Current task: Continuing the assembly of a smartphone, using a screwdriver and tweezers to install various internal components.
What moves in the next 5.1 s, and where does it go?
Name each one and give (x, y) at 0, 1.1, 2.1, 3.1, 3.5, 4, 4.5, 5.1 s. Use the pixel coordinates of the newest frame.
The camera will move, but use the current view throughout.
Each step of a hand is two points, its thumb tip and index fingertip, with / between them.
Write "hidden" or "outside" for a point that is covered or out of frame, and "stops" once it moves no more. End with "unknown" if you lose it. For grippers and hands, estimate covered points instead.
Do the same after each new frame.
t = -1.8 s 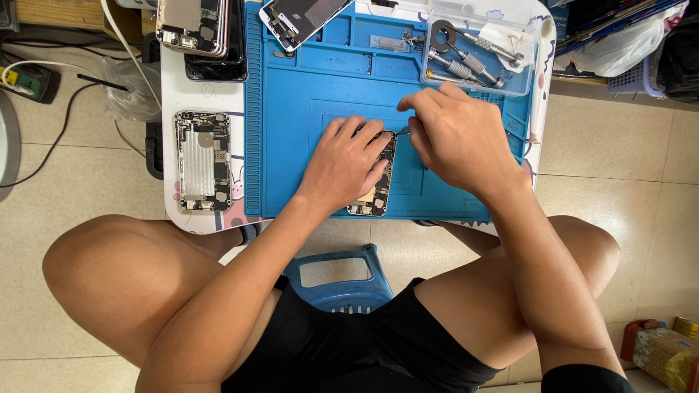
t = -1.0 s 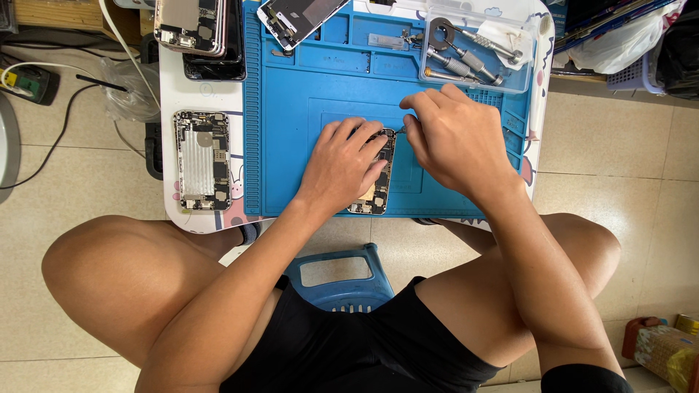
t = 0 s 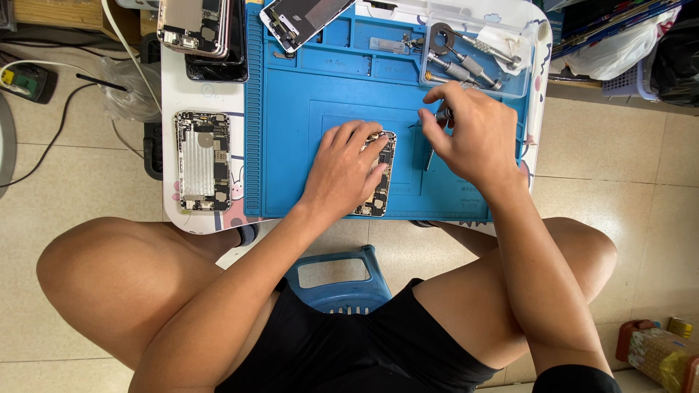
light blue metal precision screwdriver: (441, 116) (412, 120) (413, 108) (453, 90) (440, 93) (448, 92) (446, 115) (448, 117)
left hand: (383, 166)/(386, 143) (384, 168)/(386, 145) (385, 167)/(385, 142) (385, 168)/(388, 144) (384, 167)/(387, 145) (376, 136)/(378, 124) (387, 132)/(392, 118) (386, 135)/(392, 129)
right hand: (423, 110)/(431, 101) (400, 117)/(403, 125) (394, 112)/(397, 119) (433, 82)/(424, 89) (422, 85)/(418, 80) (429, 83)/(418, 85) (423, 110)/(420, 116) (421, 113)/(418, 119)

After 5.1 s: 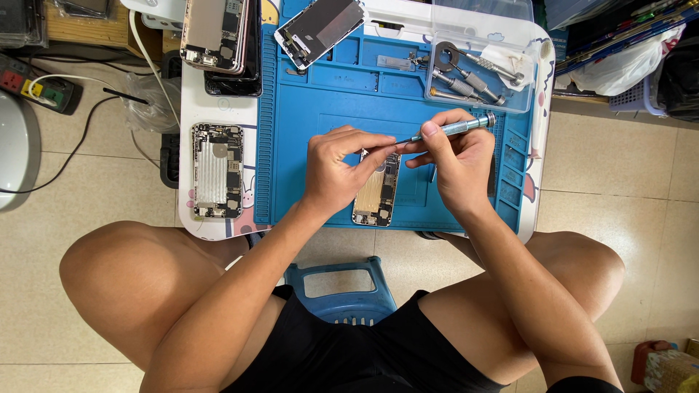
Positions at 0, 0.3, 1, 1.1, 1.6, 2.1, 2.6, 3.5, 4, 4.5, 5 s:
light blue metal precision screwdriver: (450, 129) (450, 129) (449, 130) (449, 130) (436, 126) (418, 127) (416, 128) (409, 129) (398, 139) stops
left hand: (391, 145)/(396, 140) (393, 147)/(395, 140) (390, 145)/(395, 139) (389, 144)/(395, 138) (385, 173)/(381, 153) (385, 177)/(384, 157) stops
right hand: (424, 125)/(422, 131) (425, 125)/(423, 130) (422, 126)/(422, 132) (422, 127)/(422, 132) (412, 123)/(418, 129) (398, 127)/(404, 132) (398, 129)/(404, 133) (393, 123)/(405, 113) (405, 118)/(400, 118) (405, 121)/(399, 116) (401, 122)/(399, 121)

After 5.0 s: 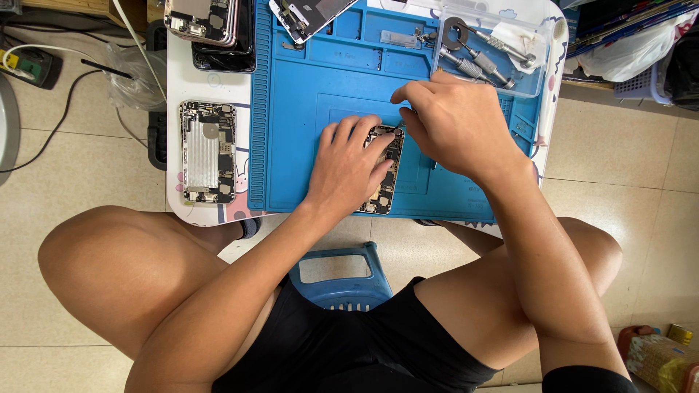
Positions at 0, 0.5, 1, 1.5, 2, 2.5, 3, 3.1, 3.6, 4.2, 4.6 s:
light blue metal precision screwdriver: (403, 124) (403, 123) (403, 125) (424, 120) (454, 110) (439, 106) (425, 114) stops
right hand: (408, 105)/(406, 104) (404, 106)/(405, 103) (405, 108)/(407, 105) (417, 113)/(423, 107) (456, 98)/(457, 96) (430, 106)/(433, 103) (412, 118)/(417, 114) (411, 118)/(416, 114) (411, 118)/(415, 113) stops

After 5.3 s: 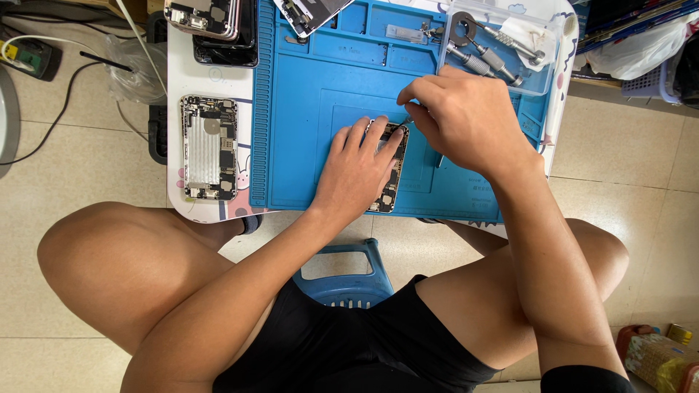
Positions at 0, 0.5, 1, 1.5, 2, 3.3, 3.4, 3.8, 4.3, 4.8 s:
light blue metal precision screwdriver: (411, 119) (407, 121) hidden hidden hidden (499, 90) (501, 88) (529, 67) (511, 50) (495, 53)
left hand: (392, 158)/(399, 129) (393, 159)/(395, 132) (393, 160)/(395, 136) (391, 161)/(394, 136) (392, 161)/(397, 137) (393, 161)/(400, 129) (393, 161)/(399, 130) (391, 160)/(399, 128) (398, 218)/(410, 130) (383, 223)/(409, 140)
right hand: (413, 101)/(410, 102) (406, 99)/(410, 101) (414, 105)/(416, 102) (409, 108)/(414, 101) (409, 107)/(411, 103) (490, 85)/(491, 73) (492, 83)/(494, 75) (524, 68)/(524, 58) (512, 53)/(513, 45) (514, 59)/(503, 47)

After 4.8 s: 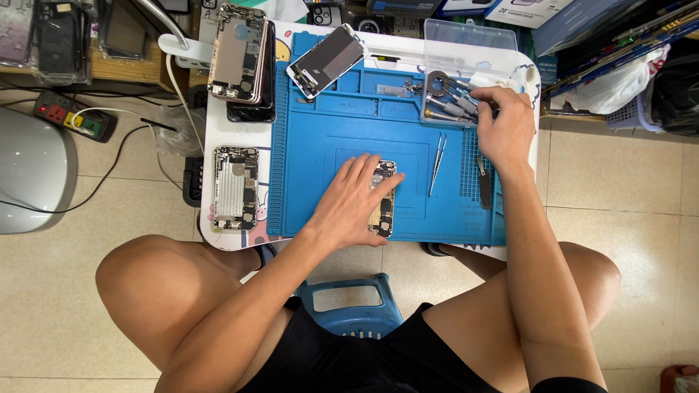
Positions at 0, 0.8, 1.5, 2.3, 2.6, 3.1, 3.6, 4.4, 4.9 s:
open gold phone chassis with logic board: (378, 199) (378, 199) (378, 199) (366, 191) (326, 180) (308, 186) stops
white-framed phone display assembly: (325, 61) (319, 61) (359, 77) (434, 169) (404, 178) (383, 180) (379, 180) stops
left hand: (385, 247)/(402, 174) (372, 245)/(391, 177) (367, 249)/(383, 183) (362, 238)/(381, 174) (328, 230)/(339, 162) (307, 237)/(320, 172) (362, 198)/(364, 163) (361, 189)/(365, 165) (359, 170)/(365, 161)
right hand: (485, 104)/(474, 95) (351, 62)/(314, 40) (370, 102)/(360, 58) (427, 193)/(442, 156) (404, 200)/(413, 164) (385, 204)/(389, 167) (383, 202)/(385, 160) (406, 180)/(404, 171) (411, 166)/(402, 162)

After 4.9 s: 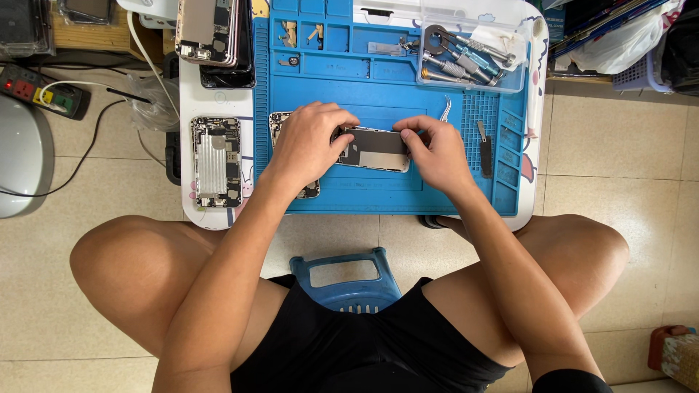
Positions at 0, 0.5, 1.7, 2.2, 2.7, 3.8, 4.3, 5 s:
left hand: (350, 137)/(355, 127) (350, 136)/(357, 125) (347, 167)/(359, 131) (348, 166)/(355, 133) (350, 151)/(357, 127) (359, 147)/(362, 146) (326, 155)/(332, 140) (332, 156)/(335, 153)
right hand: (407, 132)/(396, 128) (400, 137)/(397, 129) (398, 134)/(390, 134) (400, 133)/(392, 133) (394, 140)/(391, 136) (398, 165)/(399, 152) (387, 168)/(387, 154) (388, 169)/(386, 157)

